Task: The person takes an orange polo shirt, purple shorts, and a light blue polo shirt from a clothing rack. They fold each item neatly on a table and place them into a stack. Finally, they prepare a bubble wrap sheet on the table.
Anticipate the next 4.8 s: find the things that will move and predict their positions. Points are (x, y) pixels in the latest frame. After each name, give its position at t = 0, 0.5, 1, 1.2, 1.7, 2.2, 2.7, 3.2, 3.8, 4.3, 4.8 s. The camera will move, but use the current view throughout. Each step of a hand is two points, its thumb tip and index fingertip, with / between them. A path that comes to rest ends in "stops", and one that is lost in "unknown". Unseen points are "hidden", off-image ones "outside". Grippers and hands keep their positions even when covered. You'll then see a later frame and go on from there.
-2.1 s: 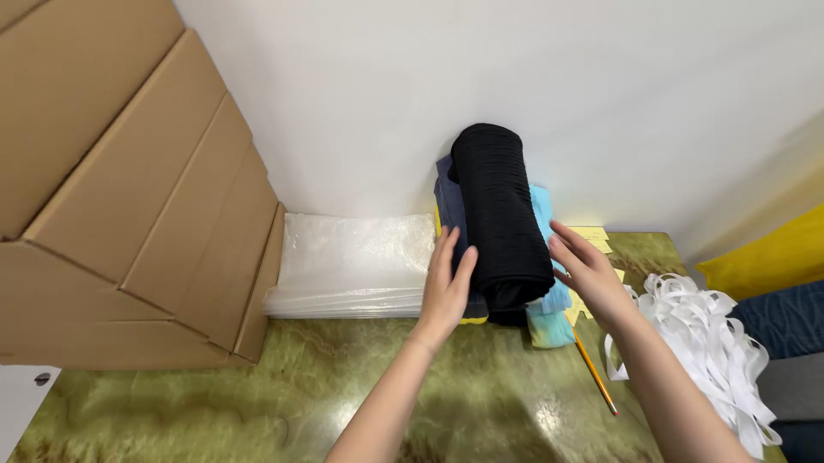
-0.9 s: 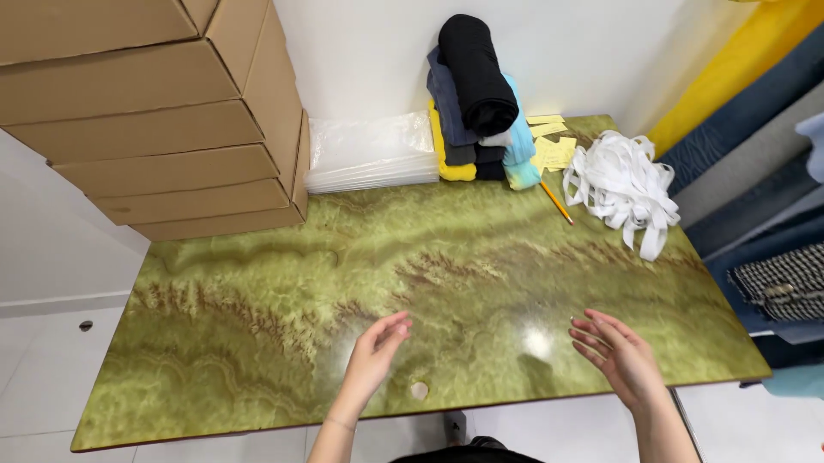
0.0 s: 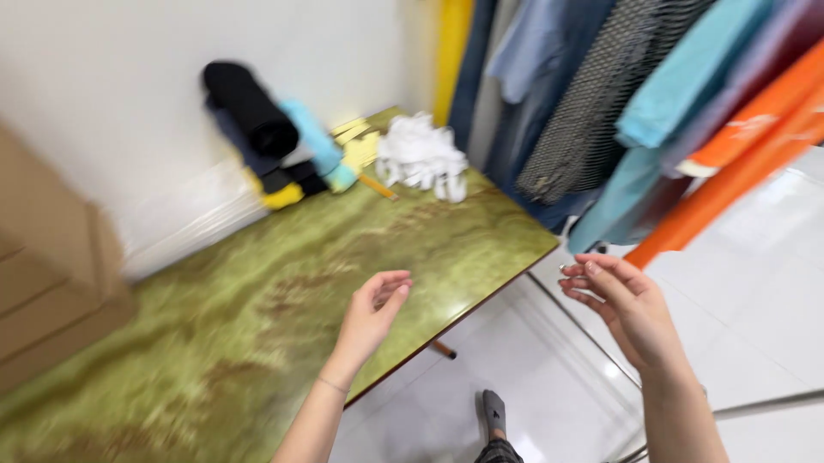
orange polo shirt: (747, 148) (747, 148) (747, 148) (757, 148) (795, 148) outside (710, 235) (718, 196) (662, 214) (543, 256) (445, 337)
left hand: (408, 289)/(408, 272) (721, 111)/(733, 105) outside outside outside outside outside outside outside/(800, 62) (611, 159)/(602, 168) (450, 340)/(453, 341)
right hand: (590, 269)/(578, 259) outside outside outside outside outside outside outside outside (597, 220)/(618, 178) (490, 298)/(485, 292)

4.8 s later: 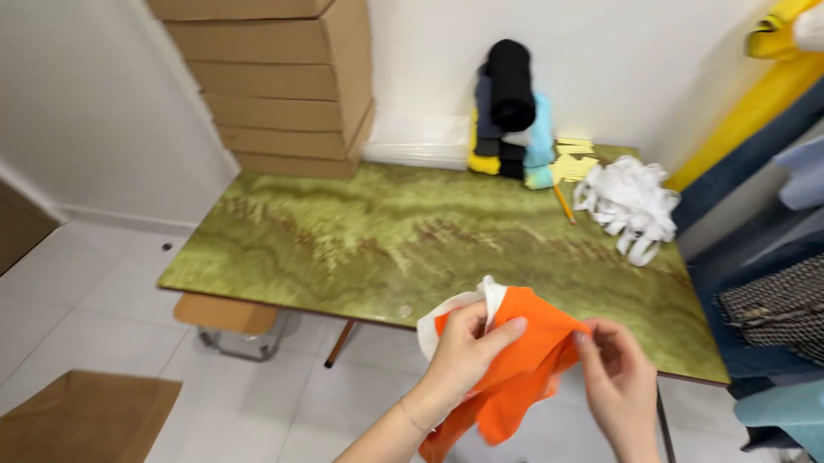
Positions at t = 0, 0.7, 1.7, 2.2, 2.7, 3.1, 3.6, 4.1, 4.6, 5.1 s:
orange polo shirt: (515, 360) (430, 368) (435, 405) (423, 385) (447, 250) (446, 228) (447, 249) (442, 249) (442, 255) (441, 266)
left hand: (521, 320)/(522, 325) (426, 462)/(427, 420) (243, 377)/(255, 367) (227, 345)/(245, 329) (315, 168)/(328, 158) (369, 148)/(369, 152) (390, 185)/(380, 193) (344, 203)/(341, 211) (356, 200)/(351, 203) (409, 198)/(398, 211)
right hand: (581, 335)/(581, 329) (467, 277)/(460, 275) (561, 376)/(562, 367) (639, 369)/(627, 337) (607, 215)/(603, 212) (546, 178)/(548, 176) (522, 204)/(529, 214) (546, 250)/(545, 249) (557, 211)/(562, 211) (484, 205)/(486, 206)

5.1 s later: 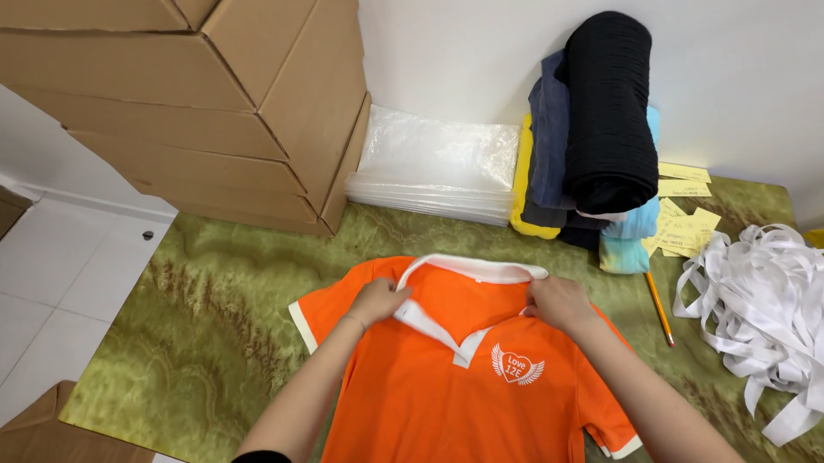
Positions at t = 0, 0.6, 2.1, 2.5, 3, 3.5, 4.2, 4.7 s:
orange polo shirt: (457, 399) (466, 388) (464, 394) (469, 394) (464, 403) (461, 399) (467, 413) (464, 411)
left hand: (413, 291)/(397, 304) (455, 282)/(445, 271) (303, 441)/(301, 447) outside outside outside outside outside/(319, 440)
right hand: (530, 311)/(532, 308) (548, 283)/(550, 258) outside outside outside outside outside outside

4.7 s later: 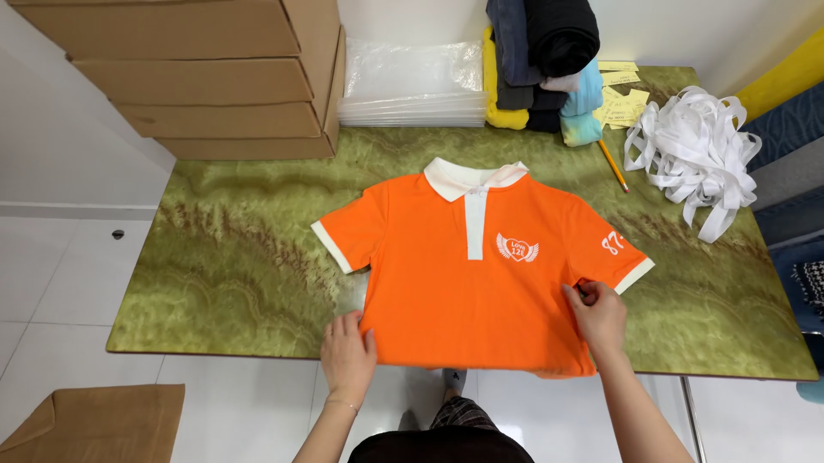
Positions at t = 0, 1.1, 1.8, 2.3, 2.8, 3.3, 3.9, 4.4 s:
left hand: (369, 333)/(360, 315) (406, 337)/(390, 302) (340, 255)/(319, 261) (352, 232)/(345, 243) (453, 250)/(440, 248) (425, 221)/(410, 199) (425, 220)/(409, 198) (406, 199)/(378, 192)
right hand: (567, 288)/(579, 292) (561, 346)/(582, 318) (519, 270)/(525, 246) (513, 259)/(515, 240) (521, 241)/(516, 237) (610, 244)/(632, 264) (575, 211)/(590, 211) (572, 202)/(589, 200)

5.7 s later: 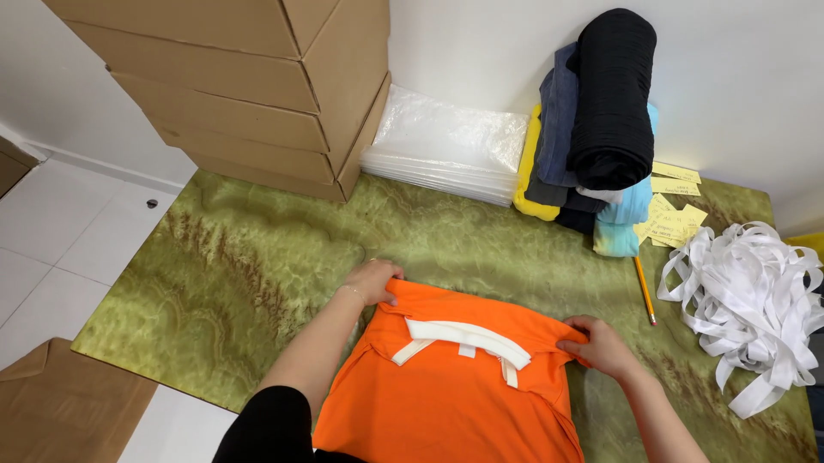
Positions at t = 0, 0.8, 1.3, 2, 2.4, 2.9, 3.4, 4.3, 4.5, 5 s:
orange polo shirt: (461, 379) (457, 391) (460, 401) (462, 413) (464, 409) (462, 423) (467, 400) (473, 376) (477, 387) (470, 352)
left hand: (394, 304)/(399, 283) (384, 337)/(381, 324) (379, 324)/(390, 325) (384, 378)/(388, 338) (362, 332)/(382, 330) (376, 394)/(379, 347) (370, 344)/(379, 331) (391, 371)/(376, 341) (387, 367)/(375, 337) (386, 342)/(385, 321)
right hand: (559, 343)/(559, 332) (561, 375)/(561, 374) (565, 391)/(566, 382) (544, 417)/(552, 391) (564, 392)/(563, 380) (546, 411)/(547, 379) (572, 389)/(566, 372) (554, 392)/(563, 368) (562, 386)/(571, 365) (560, 364)/(559, 346)

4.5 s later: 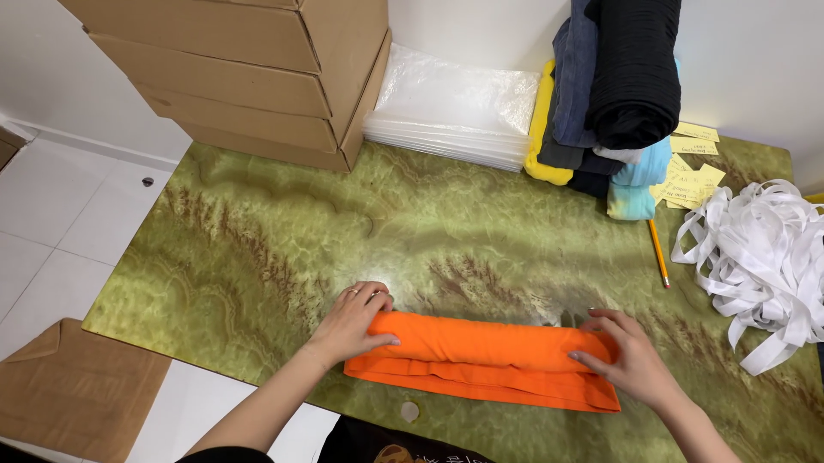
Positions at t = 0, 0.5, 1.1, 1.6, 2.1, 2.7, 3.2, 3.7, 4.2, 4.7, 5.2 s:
orange polo shirt: (487, 358) (479, 323) (489, 366) (603, 372) (571, 351) (624, 351) (744, 139) (696, 74) (680, 81) (686, 95) (686, 95)
left hand: (398, 342)/(385, 312) (395, 318)/(394, 296) (405, 376)/(382, 351) (614, 417)/(618, 391) (574, 362)/(582, 329) (656, 363)/(639, 332) (688, 85)/(646, 25) (659, 88)/(633, 20) (661, 81)/(631, 18) (612, 146)/(587, 97) (468, 267)/(455, 236)
right hand: (574, 355)/(583, 334) (571, 333)/(570, 316) (489, 371)/(488, 350) (563, 364)/(542, 357) (589, 381)/(576, 386) (602, 364)/(587, 359) (781, 134)/(757, 136) (678, 62)/(738, 31) (670, 65)/(672, 48) (742, 92)/(744, 69) (729, 346)/(668, 321)

